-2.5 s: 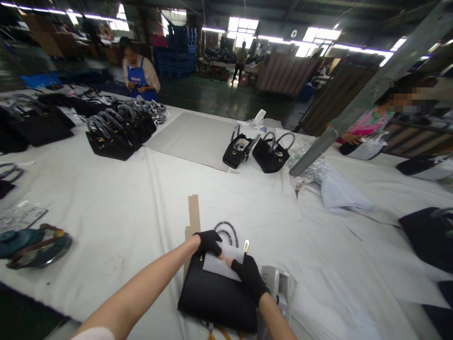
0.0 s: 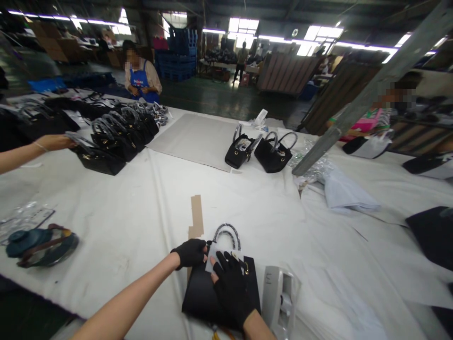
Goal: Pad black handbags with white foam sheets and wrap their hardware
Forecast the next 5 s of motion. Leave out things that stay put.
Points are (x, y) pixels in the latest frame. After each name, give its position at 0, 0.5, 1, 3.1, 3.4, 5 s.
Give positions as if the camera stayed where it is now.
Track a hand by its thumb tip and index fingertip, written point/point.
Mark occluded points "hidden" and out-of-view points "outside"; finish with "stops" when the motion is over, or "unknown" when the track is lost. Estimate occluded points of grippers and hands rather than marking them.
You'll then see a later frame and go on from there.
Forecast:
white foam sheet: (219, 258) (230, 259) (228, 264) (222, 266) (223, 266) (225, 264)
left hand: (203, 256)/(205, 254) (223, 271)/(226, 258) (215, 270)/(219, 265) (218, 254)/(221, 249) (221, 256)/(224, 258) (221, 259)/(223, 249)
right hand: (216, 274)/(212, 257) (219, 279)/(215, 260) (238, 272)/(232, 262) (228, 259)/(228, 264) (232, 265)/(230, 264) (233, 262)/(230, 258)

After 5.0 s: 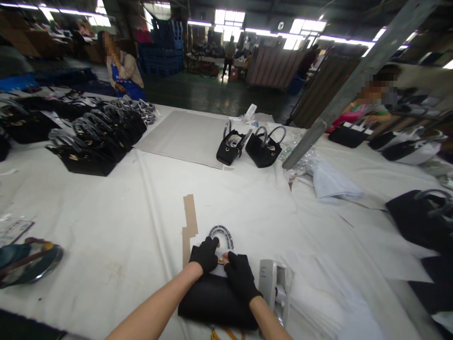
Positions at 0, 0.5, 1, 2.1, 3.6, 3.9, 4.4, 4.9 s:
left hand: (216, 258)/(218, 248) (210, 258)/(214, 247) (204, 267)/(208, 255) (214, 263)/(217, 246) unknown

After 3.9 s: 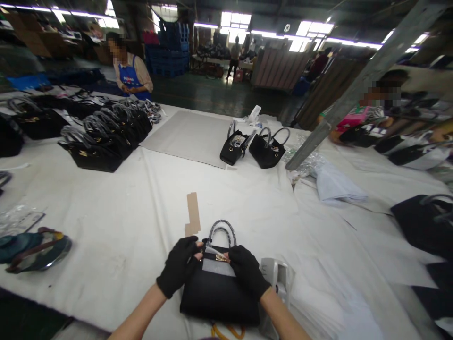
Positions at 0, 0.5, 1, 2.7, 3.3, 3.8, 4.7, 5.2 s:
white foam sheet: (218, 262) (223, 264) (223, 264) (225, 255) (224, 255) (228, 256) stops
left hand: (196, 252)/(197, 241) (219, 259)/(219, 262) (220, 257)/(223, 256) (220, 255)/(218, 252) (219, 253)/(221, 253) unknown
right hand: (229, 257)/(225, 256) (231, 276)/(227, 259) (234, 274)/(226, 263) (229, 256)/(231, 255) (228, 252)/(230, 257) (234, 255)/(231, 255) (234, 260)/(233, 257) (236, 273)/(229, 265)

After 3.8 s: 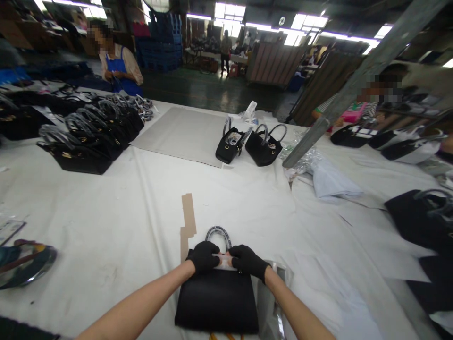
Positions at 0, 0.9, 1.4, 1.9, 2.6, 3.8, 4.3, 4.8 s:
black handbag with wrapped handles: (217, 290) (217, 290) (216, 290) (211, 295) (212, 301) (216, 298) (210, 293) (210, 293)
right hand: (231, 261)/(228, 260) (231, 265)/(230, 262) (234, 279)/(226, 271) (231, 289)/(225, 269) outside outside (231, 266)/(227, 274) unknown

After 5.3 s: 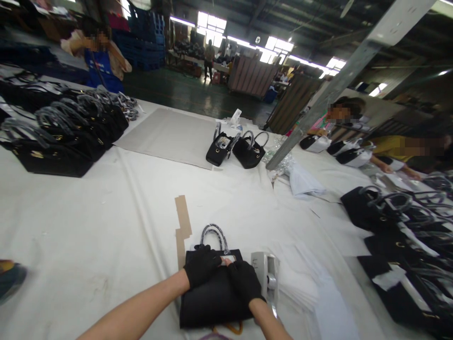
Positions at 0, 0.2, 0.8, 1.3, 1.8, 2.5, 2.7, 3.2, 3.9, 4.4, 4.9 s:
white foam sheet: (227, 259) (226, 258) (220, 257) (213, 260) (206, 258) (201, 256) (200, 256) (203, 260) stops
left hand: (221, 263)/(220, 262) (218, 261)/(220, 258) (219, 257)/(220, 256) (214, 266)/(217, 242) (200, 257)/(204, 252) (201, 252)/(200, 256) (201, 258)/(201, 257) (194, 260)/(200, 256) (194, 263)/(202, 263) (199, 264)/(200, 265) (199, 270)/(202, 268)
right hand: (229, 258)/(229, 268) (230, 262)/(233, 261) (229, 258)/(228, 257) (215, 263)/(214, 253) (210, 257)/(212, 259) (210, 266)/(202, 261) (212, 267)/(203, 262) (213, 264)/(210, 261) (212, 262)/(208, 263) (211, 265)/(206, 263) (210, 268)/(204, 265)

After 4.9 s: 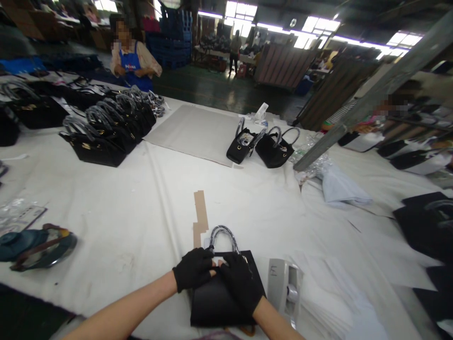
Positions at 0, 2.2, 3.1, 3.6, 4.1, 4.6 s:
white foam sheet: (219, 261) (228, 263) (221, 260) (224, 260) (216, 260) (213, 260)
left hand: (214, 268)/(217, 267) (212, 265)/(213, 265) (213, 263)/(216, 265) (215, 265)/(222, 261) (215, 260)/(217, 260) (211, 268)/(216, 257)
right hand: (225, 269)/(220, 264) (273, 328)/(269, 333) (221, 261)/(224, 253) (222, 261)/(223, 255) (225, 258)/(222, 259) (221, 261)/(219, 257)

